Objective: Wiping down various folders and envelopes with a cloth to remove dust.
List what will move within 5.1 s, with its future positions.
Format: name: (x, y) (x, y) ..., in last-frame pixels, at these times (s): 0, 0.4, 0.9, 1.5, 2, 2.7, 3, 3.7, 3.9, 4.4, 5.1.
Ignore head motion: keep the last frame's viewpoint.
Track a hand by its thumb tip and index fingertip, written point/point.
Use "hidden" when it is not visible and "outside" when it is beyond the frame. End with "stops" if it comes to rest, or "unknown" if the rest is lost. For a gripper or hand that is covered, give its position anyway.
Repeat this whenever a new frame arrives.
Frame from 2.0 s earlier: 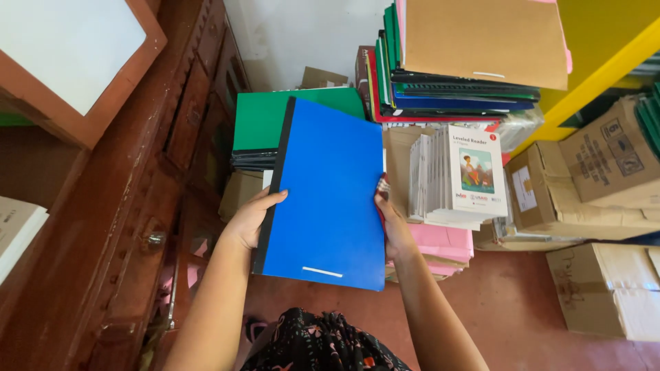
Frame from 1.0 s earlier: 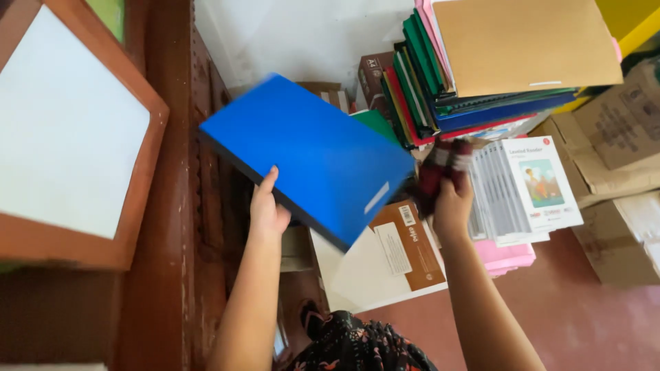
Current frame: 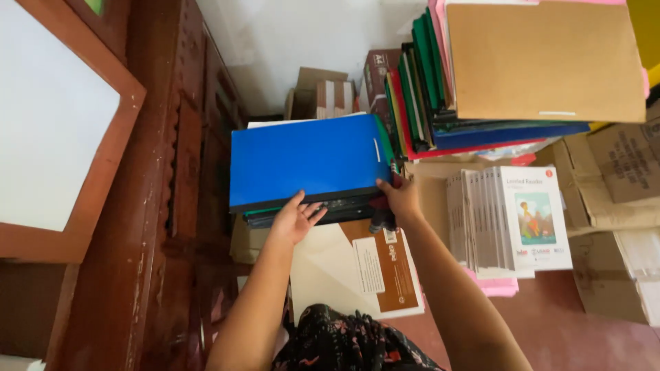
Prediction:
blue folder with black spine: (307, 163) (315, 157) (316, 154) (319, 151) (321, 159) (321, 168) stops
red and black plaid cloth: (386, 206) (396, 198) (397, 199) (395, 201) (397, 218) (403, 266) (451, 288) (553, 255) (551, 229) (528, 198) (542, 181)
left hand: (301, 192)/(306, 194) (299, 209)/(305, 205) (271, 197)/(240, 189) (272, 191)/(242, 182) (327, 215)/(309, 182) (369, 265)/(377, 226) (406, 282)/(416, 245) (483, 217)/(491, 192) (510, 199)/(534, 175) (506, 152)/(529, 116) (514, 124)/(536, 90)
right hand: (369, 183)/(379, 180) (382, 179)/(398, 174) (394, 174)/(404, 180) (395, 176)/(404, 181) (413, 209)/(414, 203) (431, 260)/(429, 257) (478, 279)/(467, 275) (599, 252)/(580, 243) (593, 229)/(579, 222) (569, 194)/(546, 184) (577, 174)/(557, 169)

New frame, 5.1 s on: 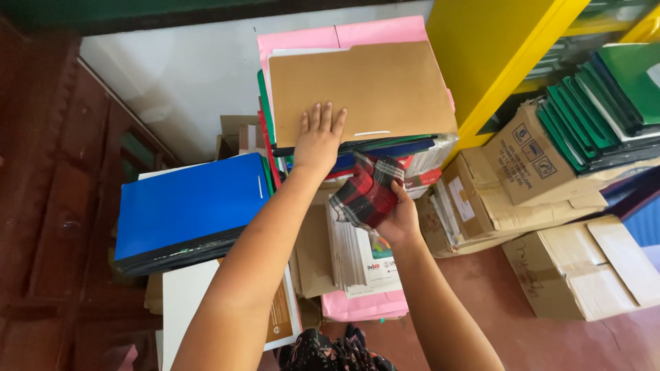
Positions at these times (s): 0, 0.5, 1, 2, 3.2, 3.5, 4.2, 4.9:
red and black plaid cloth: (368, 191) (388, 190) hidden hidden (309, 318) (277, 307) (276, 253) (267, 272)
brown folder with white papers: (359, 93) (400, 136) (395, 169) (163, 305) (213, 295) (216, 292) (211, 297) (215, 298)
left hand: (338, 142)/(343, 111) (363, 170)/(380, 145) (379, 276)/(367, 224) outside/(135, 350) (206, 349)/(219, 327) (217, 349)/(229, 325) (209, 355)/(224, 326) (215, 349)/(215, 323)
right hand: (393, 179)/(380, 177) (411, 178)/(391, 169) (400, 200)/(380, 187) outside/(186, 344) (312, 310)/(324, 294) (260, 327)/(270, 301) (244, 283)/(252, 256) (266, 282)/(259, 272)

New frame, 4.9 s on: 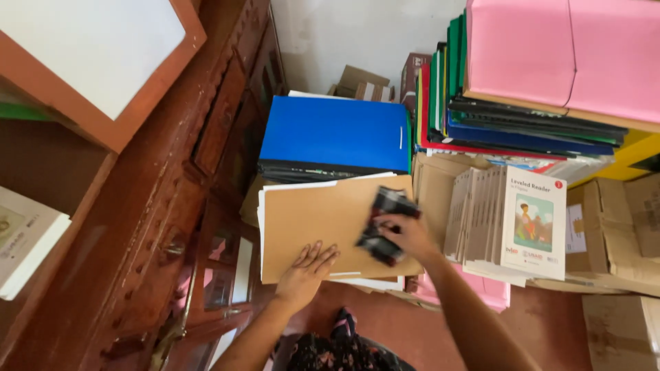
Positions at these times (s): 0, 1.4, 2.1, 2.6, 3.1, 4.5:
red and black plaid cloth: (387, 224) (372, 253) (350, 245) (326, 203) (364, 206) hidden
brown folder with white papers: (335, 229) (327, 219) (325, 223) (339, 223) (333, 223) (414, 173)
left hand: (327, 272)/(334, 250) (315, 263)/(329, 243) (309, 263)/(323, 243) (322, 284)/(334, 253) (323, 270)/(332, 249) (379, 237)/(391, 194)
right hand: (383, 233)/(378, 221) (353, 263)/(367, 244) (324, 267)/(327, 249) (309, 225)/(308, 207) (342, 220)/(347, 195) (426, 228)/(431, 221)

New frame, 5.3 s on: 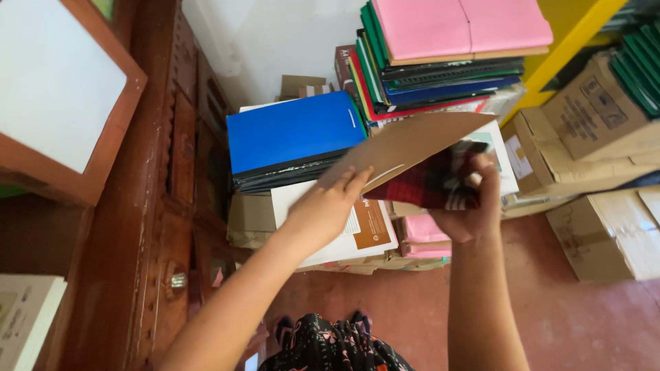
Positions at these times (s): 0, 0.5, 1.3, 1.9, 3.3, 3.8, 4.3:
red and black plaid cloth: (433, 180) (368, 172) (328, 184) (336, 207) (480, 180) (483, 138) (485, 95)
brown folder with white papers: (397, 155) (321, 138) (294, 146) (297, 146) (289, 143) stops
left hand: (343, 199)/(365, 171) (305, 170)/(325, 149) (280, 174)/(295, 158) (294, 186)/(301, 160) (437, 201)/(451, 164) (441, 145)/(449, 117) (444, 87)/(437, 73)
right hand: (480, 144)/(453, 143) (369, 144)/(372, 151) (333, 164)/(338, 175) (345, 193)/(355, 200) (496, 169)/(496, 173) (504, 114)/(500, 120) (494, 76)/(492, 80)

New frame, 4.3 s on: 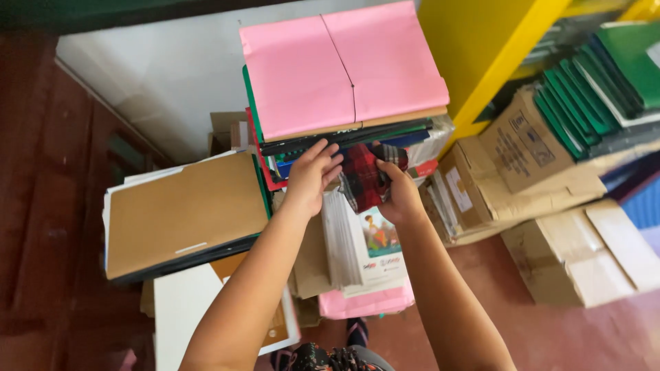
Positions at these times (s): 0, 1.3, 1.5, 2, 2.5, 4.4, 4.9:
red and black plaid cloth: (369, 175) (375, 148) (376, 148) (377, 155) hidden (309, 280) (292, 265)
pink envelope with elastic cord: (342, 70) (344, 76) (346, 73) (345, 73) (350, 120) (208, 311) (200, 311)
left hand: (327, 161)/(323, 140) (319, 132)/(313, 134) (320, 120)/(314, 124) (315, 111)/(314, 125) (345, 175)/(335, 183) (126, 317)/(152, 312) (126, 314)/(152, 322)
right hand: (376, 153)/(377, 156) (383, 131)/(383, 134) (385, 130)/(384, 135) (387, 138)/(383, 142) (384, 141)/(380, 140) (293, 309)/(292, 294) (247, 282)/(268, 257)

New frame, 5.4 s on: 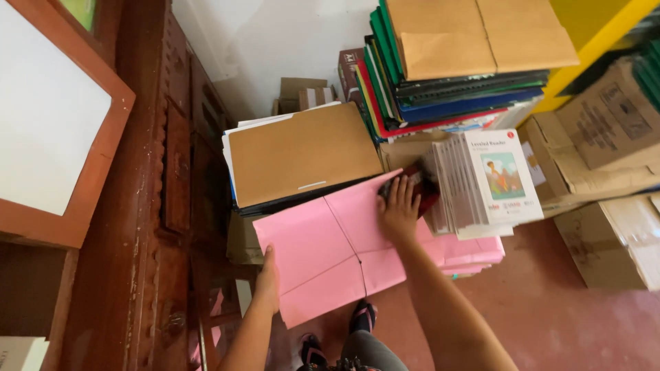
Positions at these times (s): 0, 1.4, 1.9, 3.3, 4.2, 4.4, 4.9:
red and black plaid cloth: (412, 188) (320, 240) (292, 225) (370, 243) (356, 247) (371, 224) (439, 239)
pink envelope with elastic cord: (340, 245) (350, 239) (356, 237) (343, 239) (408, 236) (402, 203) (372, 222)
left hand: (270, 248)/(275, 252) (255, 243)/(276, 252) (262, 245)/(285, 256) (277, 233)/(296, 243) (316, 295)/(315, 266) (335, 291)/(320, 248) (340, 275)/(331, 246)
right hand: (378, 198)/(398, 178) (295, 253)/(301, 224) (262, 250)/(265, 221) (361, 269)/(344, 248) (357, 266)/(340, 259) (357, 254)/(348, 252) (427, 241)/(445, 226)

